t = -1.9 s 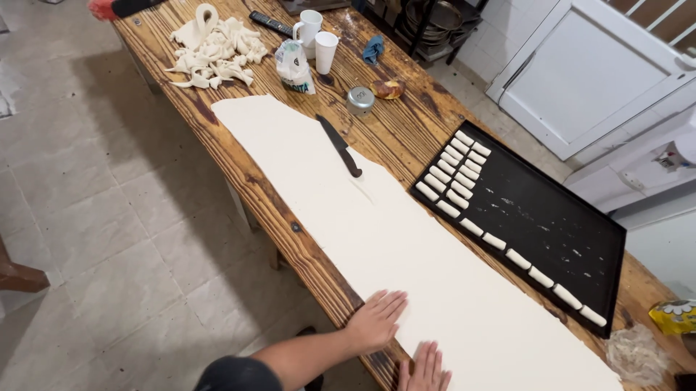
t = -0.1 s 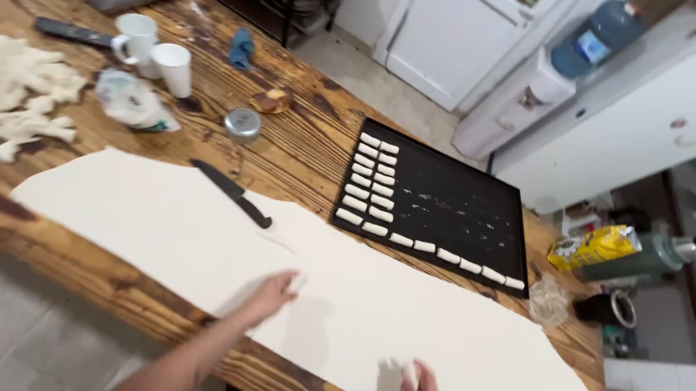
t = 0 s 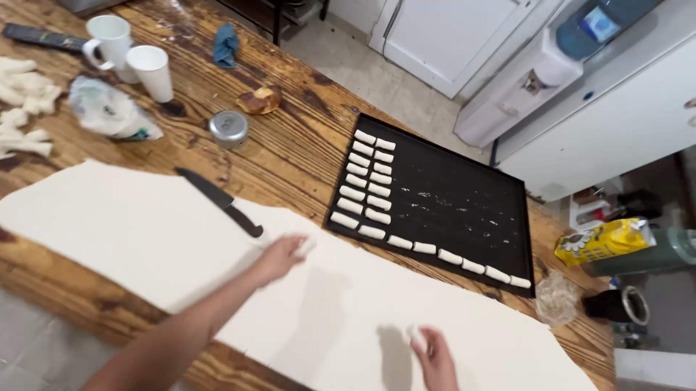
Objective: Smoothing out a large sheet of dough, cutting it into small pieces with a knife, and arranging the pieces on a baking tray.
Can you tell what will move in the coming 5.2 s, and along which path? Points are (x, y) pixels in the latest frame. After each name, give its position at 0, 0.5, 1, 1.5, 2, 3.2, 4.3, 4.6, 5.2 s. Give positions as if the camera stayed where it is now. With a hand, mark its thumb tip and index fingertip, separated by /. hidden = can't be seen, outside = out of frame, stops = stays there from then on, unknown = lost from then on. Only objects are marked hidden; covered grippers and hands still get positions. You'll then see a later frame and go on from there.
small rolled dough piece: (307, 247) (376, 126) stops
small rolled dough piece: (413, 333) (408, 139) (388, 128) stops
small rolled dough piece: hidden hidden hidden hidden hidden outside outside outside (412, 239)
small rolled dough piece: hidden hidden hidden hidden hidden outside outside outside (448, 271)
left hand: (306, 258)/(305, 246) (373, 127)/(380, 118) (378, 117)/(372, 122) (310, 240)/(317, 241) (355, 371)/(362, 377) outside outside outside (410, 249)/(418, 234)
right hand: (413, 341)/(420, 327) (410, 141)/(410, 135) (395, 128)/(389, 125) (381, 291)/(380, 286) (364, 384)/(361, 369) outside outside outside (453, 276)/(456, 265)

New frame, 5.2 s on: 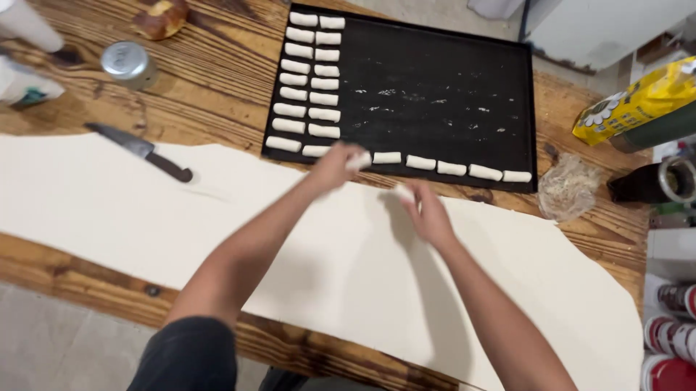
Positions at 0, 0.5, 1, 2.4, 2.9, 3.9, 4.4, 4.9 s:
small rolled dough piece: (359, 162) (364, 143) stops
small rolled dough piece: (402, 193) (384, 147) (390, 145) stops
small rolled dough piece: hidden hidden hidden hidden (411, 361) (427, 158) (422, 150) (422, 150)
small rolled dough piece: hidden hidden hidden hidden outside (448, 160) stops
left hand: (355, 175)/(363, 156) (356, 149)/(358, 141) (277, 41)/(283, 49) outside/(499, 365) (424, 366)/(420, 361) (431, 160)/(433, 151) outside outside
right hand: (403, 199)/(409, 186) (385, 147)/(384, 142) (488, 133)/(475, 133) outside/(500, 377) outside (459, 163)/(455, 152) outside outside

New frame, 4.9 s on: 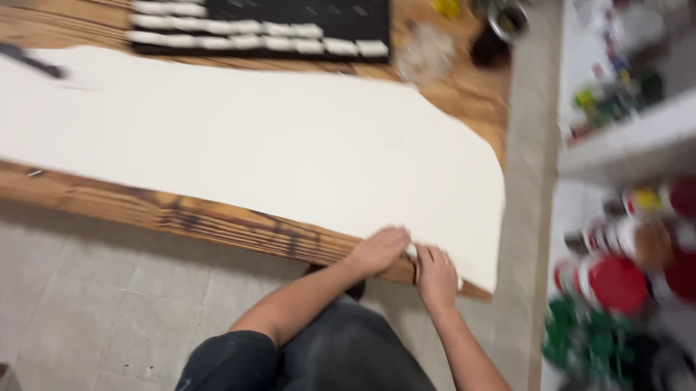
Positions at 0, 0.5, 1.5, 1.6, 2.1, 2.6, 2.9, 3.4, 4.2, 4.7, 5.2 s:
small rolled dough piece: (410, 250) (329, 231) hidden hidden (308, 198) (342, 24) (349, 38) (341, 30) stops
small rolled dough piece: hidden (380, 260) hidden hidden (394, 223) (376, 26) (371, 36) stops
small rolled dough piece: (459, 283) (459, 283) hidden hidden hidden hidden hidden hidden (444, 262) (384, 245) (308, 239)
left hand: (406, 252)/(411, 242) (342, 258)/(345, 241) (347, 218)/(341, 187) (344, 223)/(338, 196) (314, 196)/(313, 196) (338, 31)/(342, 21) (346, 41)/(344, 37) (317, 124)/(319, 117) (384, 266)/(393, 255) (293, 277)/(300, 265) (173, 296)/(180, 285)
right hand: (414, 258)/(416, 245) (371, 272)/(373, 250) (351, 237)/(358, 207) (359, 247)/(364, 219) (397, 220)/(393, 220) (376, 23)/(374, 13) (370, 32)/(369, 27) (374, 188)/(376, 173) (437, 270)/(451, 246) (384, 251)/(387, 239) (302, 247)/(306, 232)

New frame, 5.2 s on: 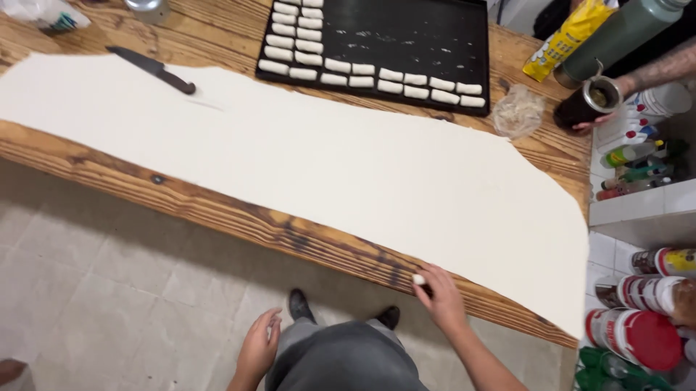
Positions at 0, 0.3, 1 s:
small rolled dough piece: (419, 279) (407, 246) (381, 177)
left hand: (278, 322)/(281, 310) (215, 287)/(219, 276) (149, 131)/(134, 118)
right hand: (414, 287)/(417, 272) (400, 262)/(410, 238) (387, 168)/(383, 166)

